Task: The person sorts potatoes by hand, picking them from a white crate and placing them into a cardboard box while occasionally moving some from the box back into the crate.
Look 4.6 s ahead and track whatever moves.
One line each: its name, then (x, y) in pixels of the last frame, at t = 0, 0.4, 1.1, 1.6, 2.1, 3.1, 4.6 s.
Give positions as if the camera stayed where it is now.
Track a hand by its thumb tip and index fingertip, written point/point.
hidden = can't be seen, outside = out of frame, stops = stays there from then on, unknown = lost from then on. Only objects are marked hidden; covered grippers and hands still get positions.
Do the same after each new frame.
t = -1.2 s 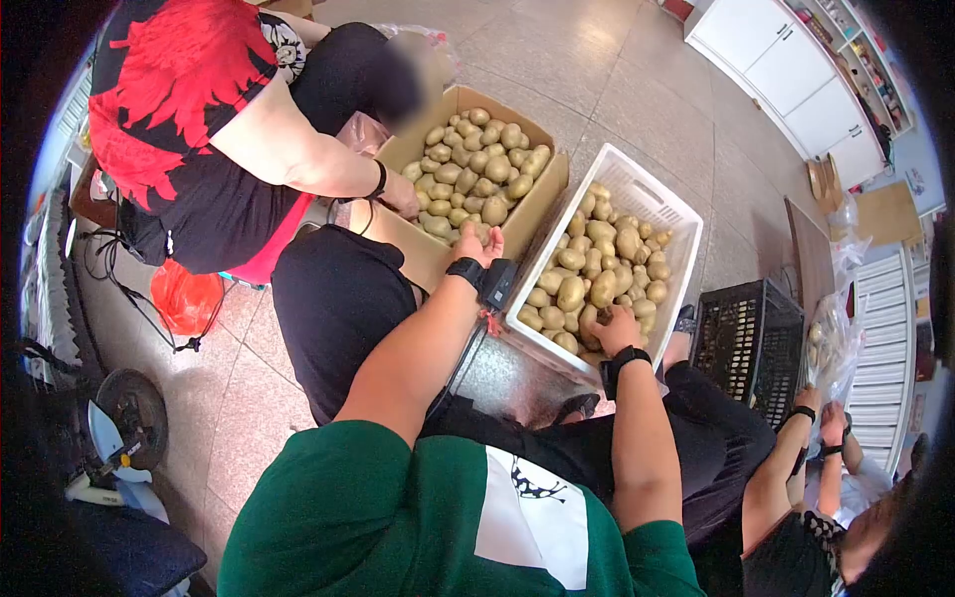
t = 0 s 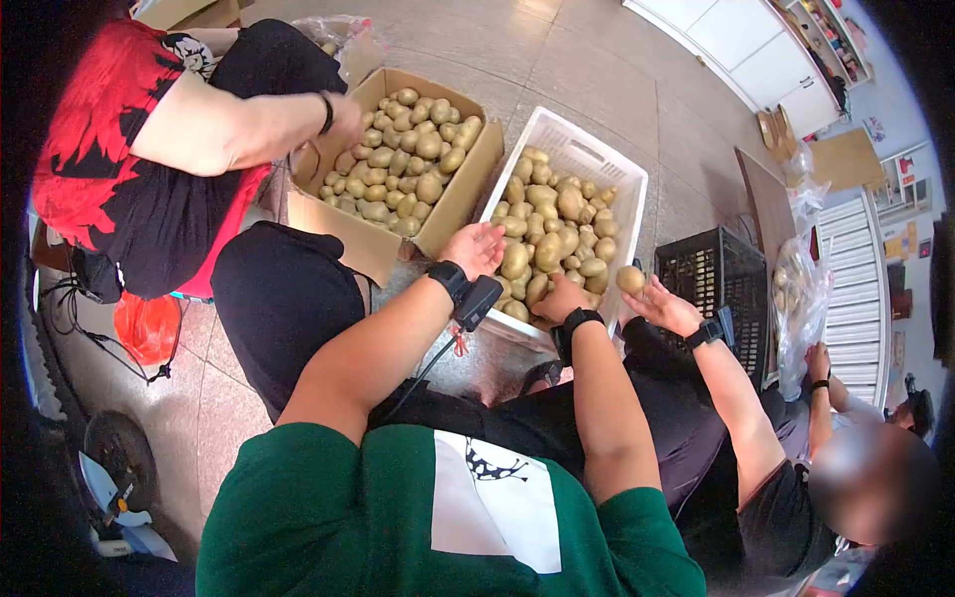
pale yellow potato: hidden hidden (504, 275) (482, 238) (425, 218) (401, 207) hidden
left hand: (484, 224)/(490, 226) (493, 236)/(501, 237) (510, 248)/(521, 258) (479, 209)/(496, 224) (412, 195)/(427, 203) (391, 207)/(410, 211) (485, 228)/(495, 232)
right hand: (538, 310)/(553, 279) (530, 299)/(544, 270) (516, 266)/(526, 248) (555, 262)/(575, 243) (543, 285)/(564, 266) (539, 287)/(561, 268) (532, 289)/(548, 272)

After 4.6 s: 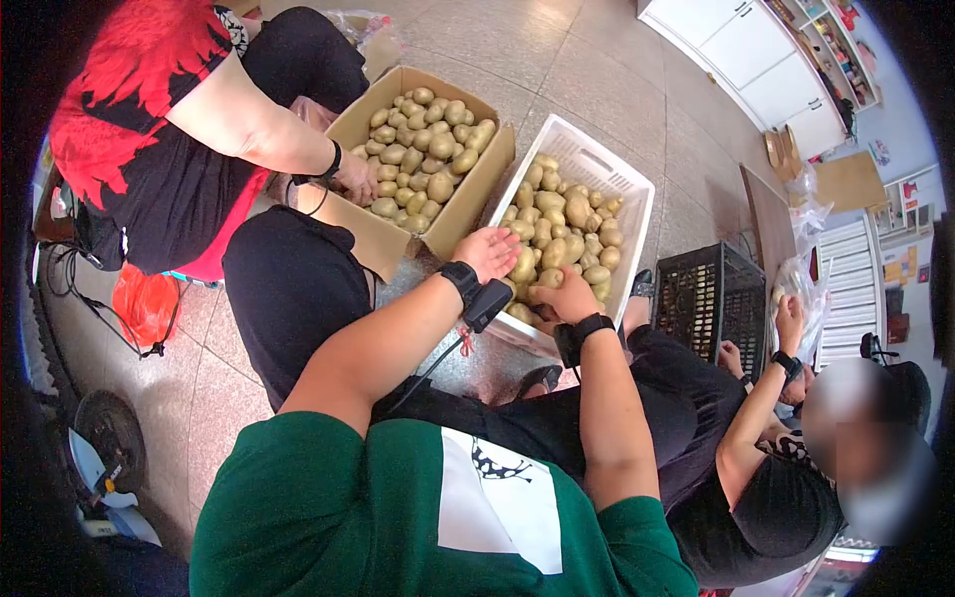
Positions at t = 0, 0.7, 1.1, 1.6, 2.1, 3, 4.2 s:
brownish oval potato: (545, 309) (519, 259) (500, 238) (444, 211) (425, 211) hidden hidden
left hand: (496, 227)/(504, 232) (515, 235)/(523, 242) (506, 213)/(508, 221) (431, 185)/(453, 204) (401, 191)/(434, 206) (406, 202)/(432, 208) (486, 225)/(500, 230)
right hand: (538, 290)/(555, 275) (522, 263)/(538, 255) (537, 258)/(542, 256) (539, 279)/(550, 267) (536, 284)/(548, 274) (534, 293)/(544, 280) (537, 306)/(543, 290)

